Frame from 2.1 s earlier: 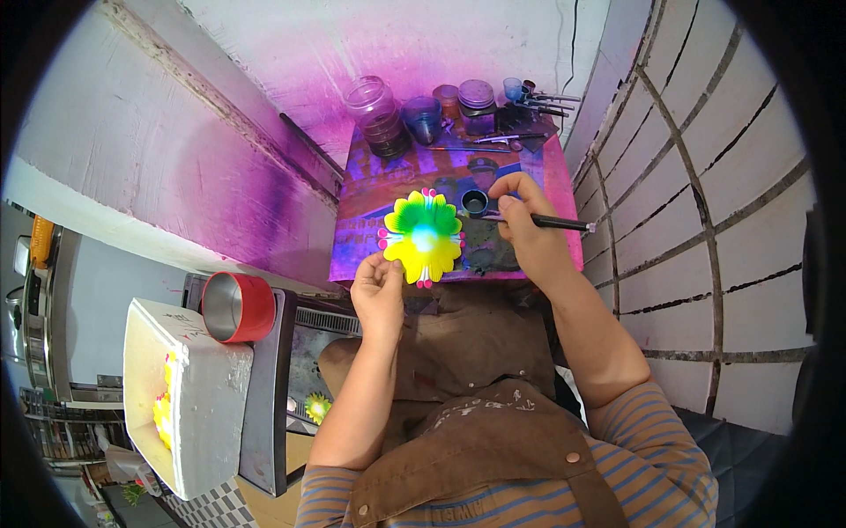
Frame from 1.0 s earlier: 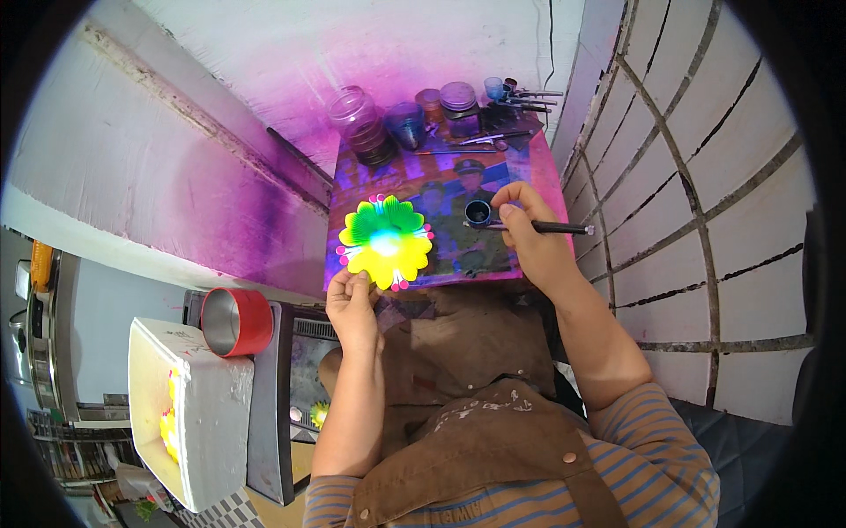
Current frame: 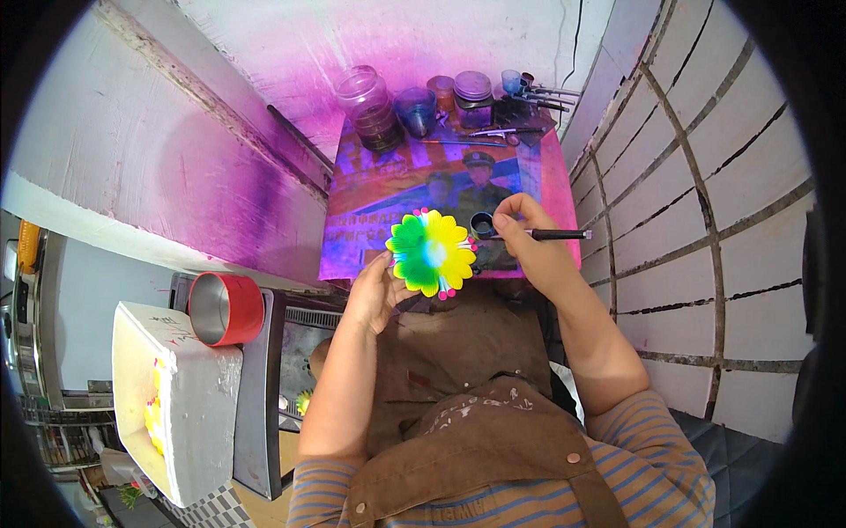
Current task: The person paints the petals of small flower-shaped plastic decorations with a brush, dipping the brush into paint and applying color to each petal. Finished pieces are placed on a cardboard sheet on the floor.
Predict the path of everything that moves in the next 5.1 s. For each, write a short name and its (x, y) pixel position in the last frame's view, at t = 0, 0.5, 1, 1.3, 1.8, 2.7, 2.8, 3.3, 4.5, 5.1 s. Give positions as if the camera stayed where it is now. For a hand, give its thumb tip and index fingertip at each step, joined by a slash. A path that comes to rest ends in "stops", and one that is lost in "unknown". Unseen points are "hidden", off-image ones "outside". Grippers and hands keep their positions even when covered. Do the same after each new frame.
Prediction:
airbrush with black handle: (527, 234) (530, 217) (540, 217) (538, 225) (536, 226) (537, 238) (532, 239) (531, 231) (538, 240) (542, 239)
yellow-green flower decoration: (431, 252) (413, 245) (403, 246) (398, 245) (402, 247) (406, 245) (408, 247) (423, 247) (389, 236) (382, 238)
left hand: (386, 251)/(406, 252) (375, 257)/(394, 250) (361, 262)/(380, 251) (357, 264)/(375, 252) (359, 264)/(378, 253) (348, 255)/(376, 248) (355, 251)/(381, 251) (377, 255)/(391, 252) (345, 257)/(357, 251) (334, 264)/(345, 254)
right hand: (496, 221)/(498, 220) (505, 205)/(498, 201) (516, 203)/(509, 199) (513, 212)/(506, 209) (512, 210)/(505, 207) (509, 216)/(507, 222) (505, 218)/(504, 224) (501, 216)/(503, 216) (513, 225)/(507, 219) (514, 216)/(511, 218)

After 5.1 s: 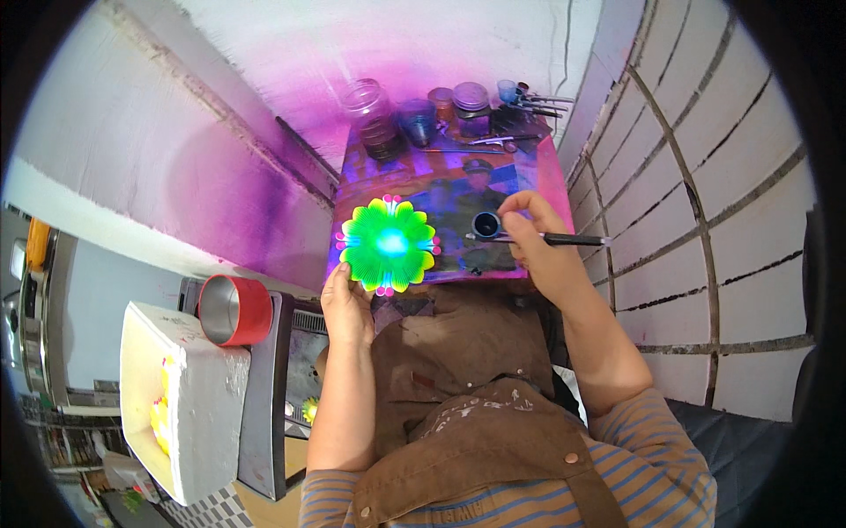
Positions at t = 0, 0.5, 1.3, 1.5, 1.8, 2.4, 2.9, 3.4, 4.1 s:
airbrush with black handle: (537, 238) (574, 197) (525, 123) (529, 128) (533, 137) (571, 146) (582, 191) (581, 207) (562, 227)
yellow-green flower decoration: (387, 244) (347, 422) (331, 495) (285, 474) (275, 463) (275, 463) hidden hidden hidden
yellow-green flower decoration: hidden hidden hidden hidden hidden (156, 464) (167, 412) (73, 414) (410, 221)
left hand: (341, 267)/(352, 258) (307, 455)/(313, 443) (337, 513)/(336, 505) (325, 501)/(332, 490) (379, 473)/(384, 469) (148, 497)/(137, 490) (179, 426)/(152, 416) (72, 438)/(71, 426) (388, 235)/(385, 230)
right hand: (509, 216)/(507, 218) (566, 166)/(549, 167) (495, 94)/(498, 112) (498, 95)/(503, 112) (507, 103)/(510, 120) (561, 121)/(555, 128) (571, 159)/(562, 162) (564, 178)/(560, 183) (539, 208)/(535, 206)

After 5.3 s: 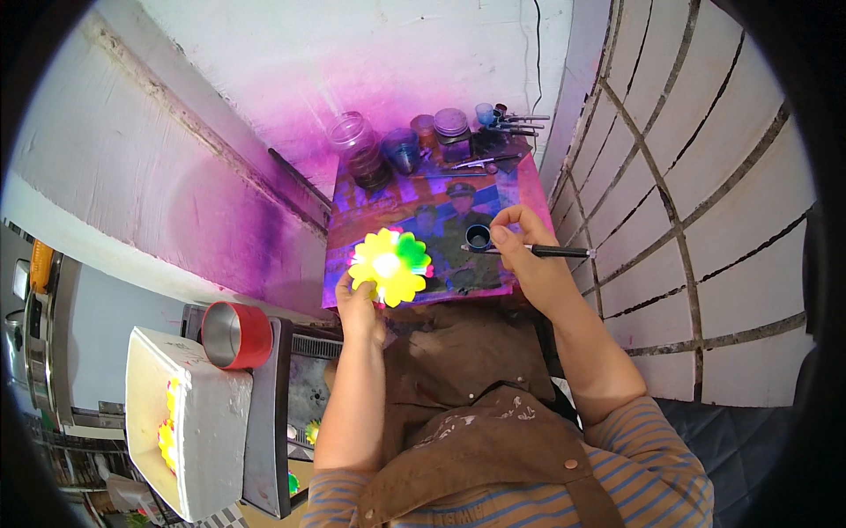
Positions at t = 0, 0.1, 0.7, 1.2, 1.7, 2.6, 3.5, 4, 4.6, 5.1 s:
airbrush with black handle: (525, 249) (525, 251) (518, 260) (518, 271) (519, 278) (516, 272) (517, 278) (522, 263) (524, 266) (523, 254)
yellow-green flower decoration: (391, 267) (401, 278) (391, 270) (385, 270) (381, 268) (391, 269) (373, 263) (375, 266) (423, 272) (420, 262)
left hand: (368, 272)/(362, 269) (379, 280)/(376, 276) (382, 294)/(373, 284) (377, 293)/(367, 286) (372, 291)/(363, 284) (383, 299)/(377, 290) (370, 292)/(362, 286) (383, 286)/(364, 276) (378, 271)/(395, 271) (387, 279)/(394, 270)
right hand: (494, 235)/(497, 233) (493, 238)/(496, 236) (493, 248)/(491, 242) (496, 260)/(491, 253) (497, 268)/(492, 260) (489, 260)/(491, 254) (494, 268)/(489, 260) (493, 247)/(496, 246) (494, 254)/(501, 251) (495, 242)/(498, 236)

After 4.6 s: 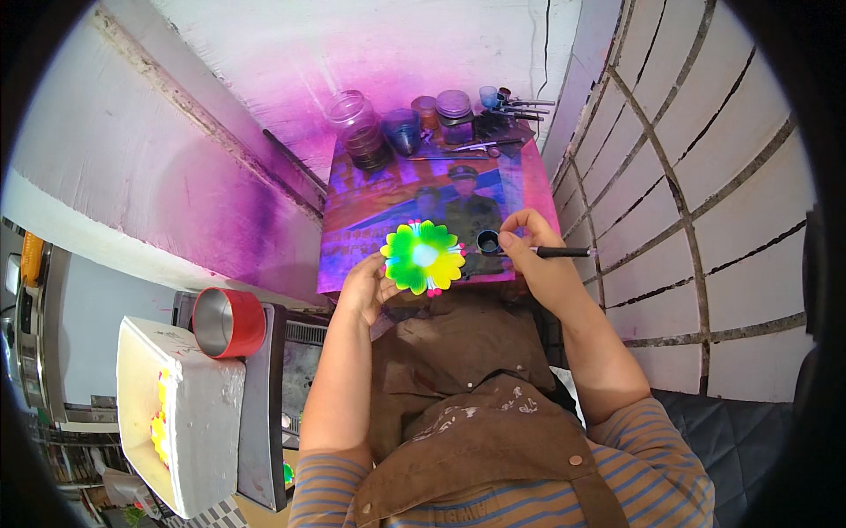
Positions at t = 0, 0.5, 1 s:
yellow-green flower decoration: (423, 256) (420, 246) (400, 239)
left hand: (377, 254)/(394, 255) (386, 262)/(394, 253) (368, 262)/(375, 249)

